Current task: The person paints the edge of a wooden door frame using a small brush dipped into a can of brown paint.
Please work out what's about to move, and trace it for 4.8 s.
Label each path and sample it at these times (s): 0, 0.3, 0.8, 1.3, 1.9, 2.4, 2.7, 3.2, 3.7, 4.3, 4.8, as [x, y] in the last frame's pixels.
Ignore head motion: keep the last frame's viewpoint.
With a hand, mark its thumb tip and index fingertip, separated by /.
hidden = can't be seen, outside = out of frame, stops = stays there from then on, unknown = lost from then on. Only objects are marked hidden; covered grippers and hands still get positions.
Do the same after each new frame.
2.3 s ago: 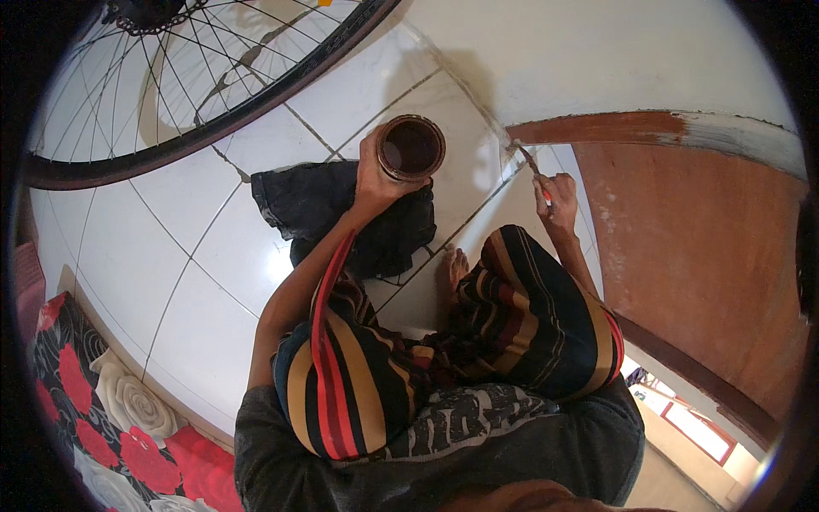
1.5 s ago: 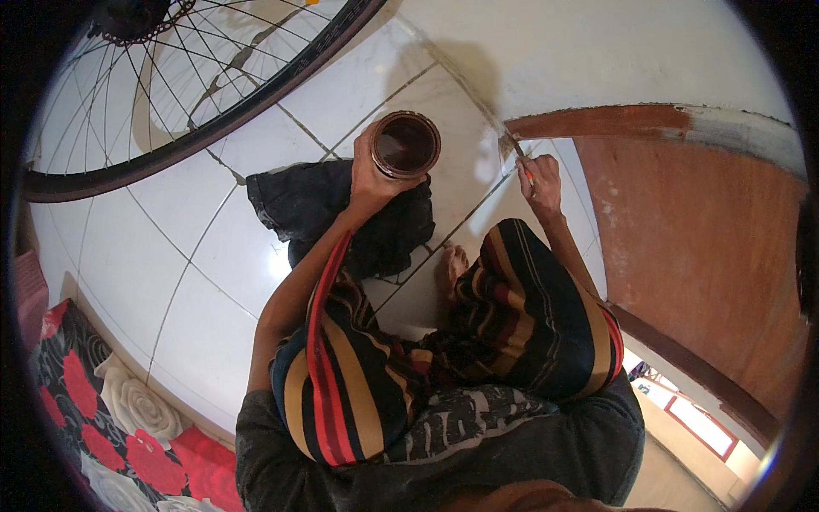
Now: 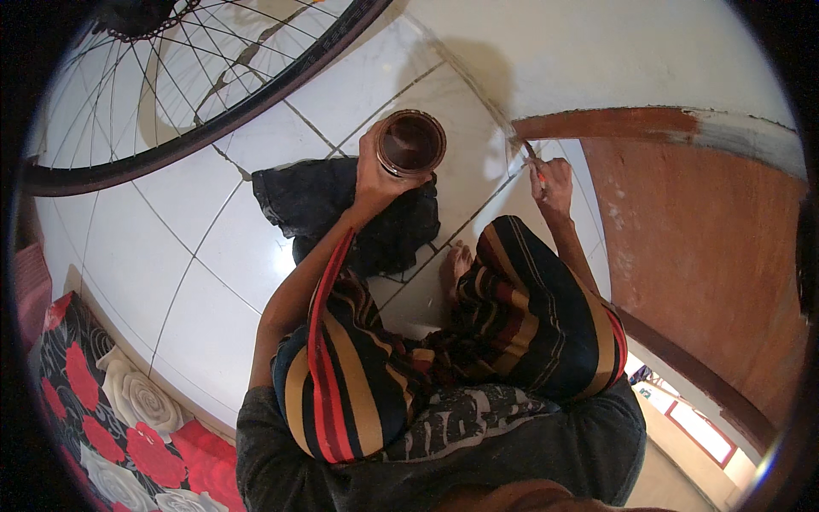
green can of brown paint: [411, 143] [412, 144] [409, 143] [408, 143] [405, 145] [393, 143] [365, 141] [372, 135] [380, 147] stops
small paintbrush with orange-tipped handle: [535, 161] [538, 163] [528, 159] [538, 161] [556, 172] [542, 175] [539, 169] [560, 167] [532, 163] [535, 161] [553, 159]
left hand: [428, 178]/[382, 121] [428, 177]/[385, 121] [427, 175]/[386, 120] [426, 177]/[386, 121] [423, 177]/[381, 119] [412, 177]/[381, 118] [374, 185]/[348, 116] [377, 186]/[347, 116] [386, 201]/[358, 125] stops
right hand: [532, 166]/[531, 159] [531, 164]/[533, 157] [525, 165]/[529, 157] [537, 167]/[538, 160] [550, 184]/[554, 175] [550, 182]/[553, 179] [544, 175]/[547, 173] [555, 175]/[564, 173] [531, 164]/[536, 161] [535, 164]/[539, 160] [554, 162]/[557, 161]

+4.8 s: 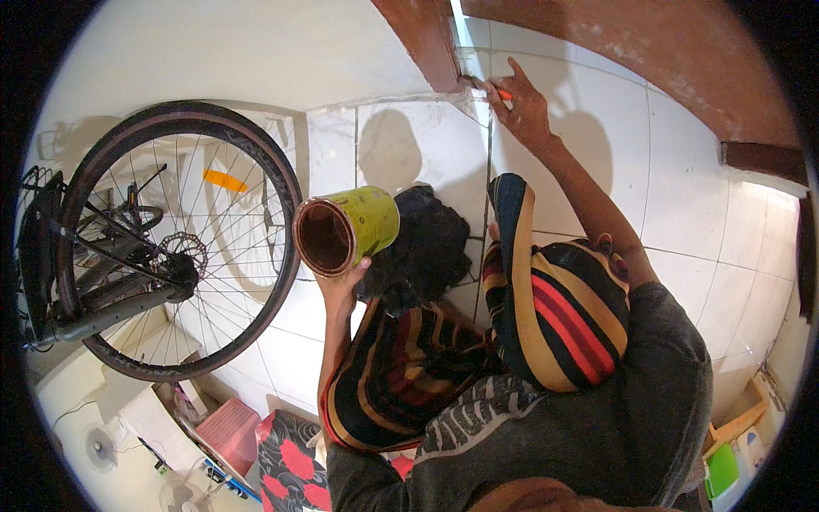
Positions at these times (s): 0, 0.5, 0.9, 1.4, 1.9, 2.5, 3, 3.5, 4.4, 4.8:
green can of brown paint: [344, 229] [347, 233] [349, 232] [352, 229] [351, 229] [355, 227] [348, 225] [338, 225] [405, 175] [393, 163]
small paintbrush with orange-tipped handle: [485, 86] [501, 85] [489, 96] [514, 62] [492, 63] [508, 74] outside [486, 46] [380, 159] [377, 147]
left hand: [368, 258]/[327, 228] [369, 259]/[333, 232] [373, 259]/[333, 230] [377, 258]/[334, 226] [378, 255]/[329, 215] [382, 253]/[336, 214] [378, 253]/[329, 215] [374, 256]/[315, 207] [432, 202]/[388, 139] [425, 192]/[369, 125]
right hand: [489, 87]/[491, 82] [517, 96]/[515, 95] [497, 100]/[499, 97] [546, 88]/[538, 74] [500, 65]/[500, 63] [526, 83]/[521, 79] [567, 16]/[553, 4] [506, 38]/[505, 37] [383, 179]/[369, 159] [381, 158]/[378, 142]

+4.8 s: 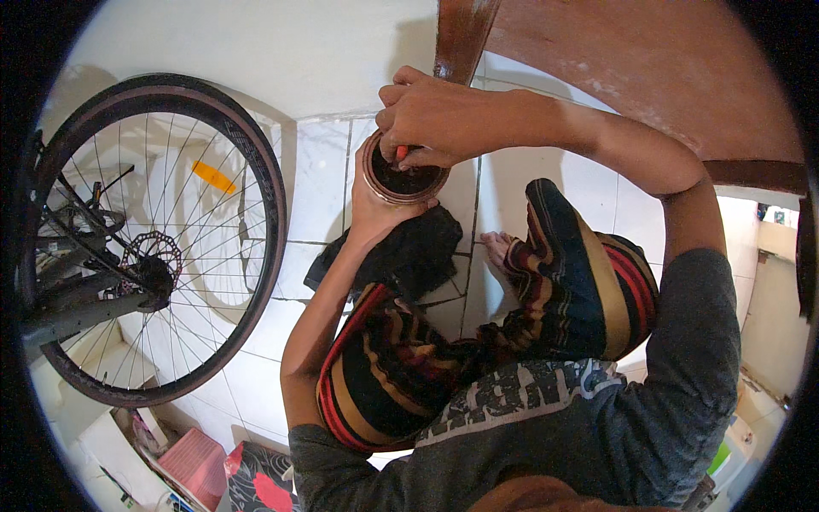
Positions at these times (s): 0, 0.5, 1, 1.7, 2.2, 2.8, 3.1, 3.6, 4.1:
green can of brown paint: [404, 174] [407, 157] [416, 154] [412, 152] [408, 151] [398, 153] [405, 156] [404, 155] [399, 149]
small paintbrush with orange-tipped handle: [402, 154] [421, 122] [442, 117] [439, 127] [449, 104] [453, 137] [456, 127] [460, 148] [542, 64]
left hand: [436, 204]/[382, 135] [430, 195]/[385, 133] [439, 195]/[383, 130] [439, 190]/[382, 128] [434, 186]/[378, 130] [426, 186]/[370, 130] [432, 193]/[379, 130] [432, 192]/[377, 130] [430, 184]/[370, 128]
right hand: [406, 165]/[403, 149] [439, 121]/[432, 111] [479, 116]/[448, 81] [460, 110]/[453, 93] [466, 87]/[464, 76] [494, 143]/[475, 129] [478, 106]/[477, 102] [498, 167]/[482, 148] [600, 85]/[597, 63]

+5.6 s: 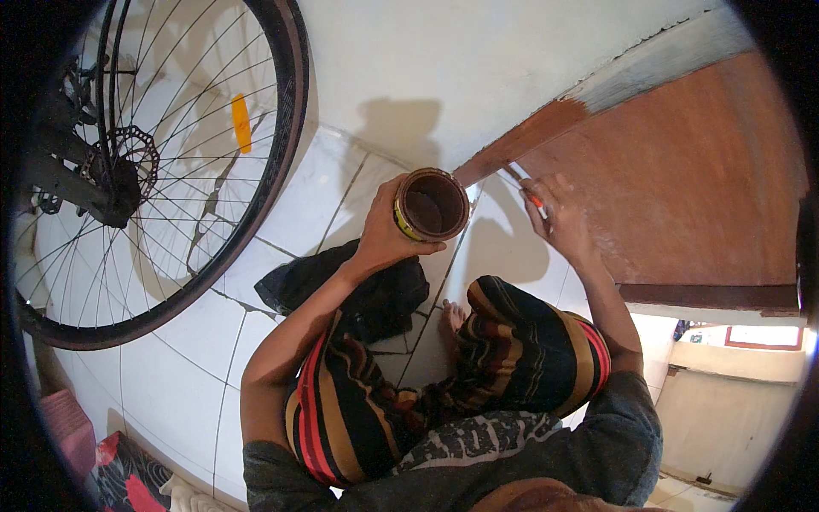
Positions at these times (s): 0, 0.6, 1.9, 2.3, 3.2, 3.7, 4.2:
small paintbrush with orange-tipped handle: [523, 188] [537, 179] [613, 138] [597, 150] [631, 140] [605, 145] [617, 148]
right hand: [532, 201]/[529, 183] [548, 189]/[544, 171] [628, 153]/[633, 147] [611, 157]/[612, 154] [643, 158]/[645, 152] [626, 160]/[627, 153] [625, 160]/[626, 152]

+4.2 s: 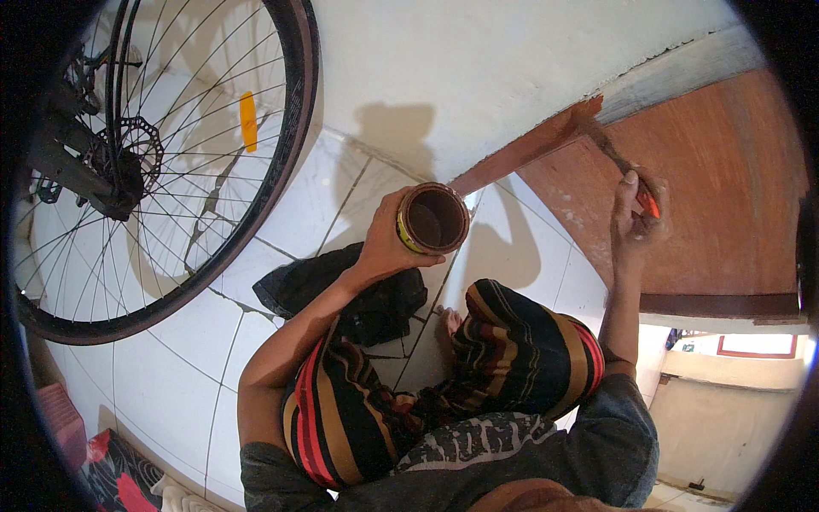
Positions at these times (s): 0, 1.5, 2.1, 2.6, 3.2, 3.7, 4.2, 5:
small paintbrush with orange-tipped handle: [619, 161] [669, 143] [665, 146] [630, 153] [646, 161] [608, 171] [649, 162] [643, 160]
right hand: [627, 173]/[628, 166] [681, 174]/[687, 172] [674, 174]/[678, 171] [643, 179]/[646, 175] [650, 183]/[653, 176] [625, 192]/[624, 183] [647, 199]/[650, 184] [651, 196]/[655, 184]

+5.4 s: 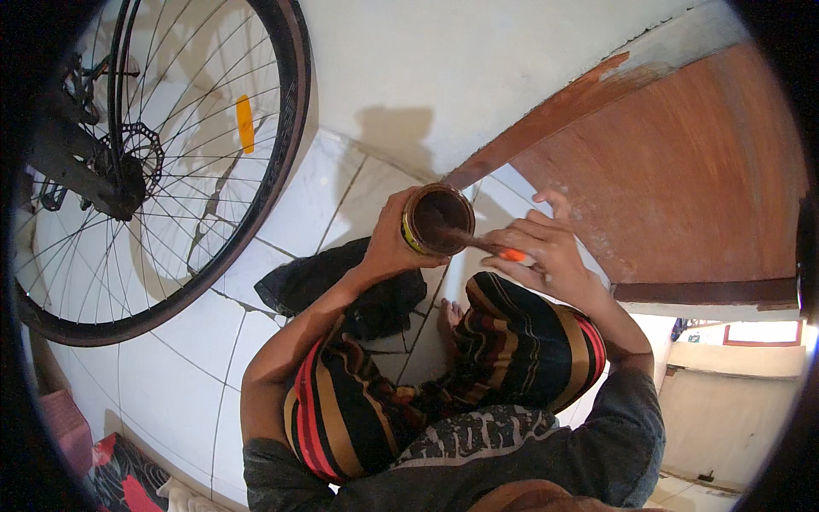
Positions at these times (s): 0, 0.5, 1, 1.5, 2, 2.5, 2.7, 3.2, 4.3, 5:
green can of brown paint: [438, 221] [439, 224] [484, 184] [537, 157] [549, 185] [544, 179] [542, 174] [543, 171] [504, 168] [500, 175]
small paintbrush with orange-tipped handle: [481, 244] [457, 233] [575, 174] [647, 190] [633, 167] [644, 177] [635, 198] [634, 178] [597, 130] [588, 135]
left hand: [444, 258]/[423, 189] [455, 267]/[443, 194] [487, 237]/[479, 144] [541, 203]/[535, 117] [549, 233]/[548, 138] [550, 224]/[539, 132] [547, 220]/[537, 131] [547, 214]/[537, 127] [515, 209]/[496, 128] [508, 217]/[494, 134]
right hand: [497, 255]/[490, 240] [461, 240]/[455, 233] [602, 186]/[591, 163] [672, 226]/[665, 200] [657, 163]/[650, 164] [666, 196]/[667, 183] [648, 231]/[651, 207] [656, 188]/[659, 179] [607, 143]/[611, 127] [595, 150]/[599, 132]

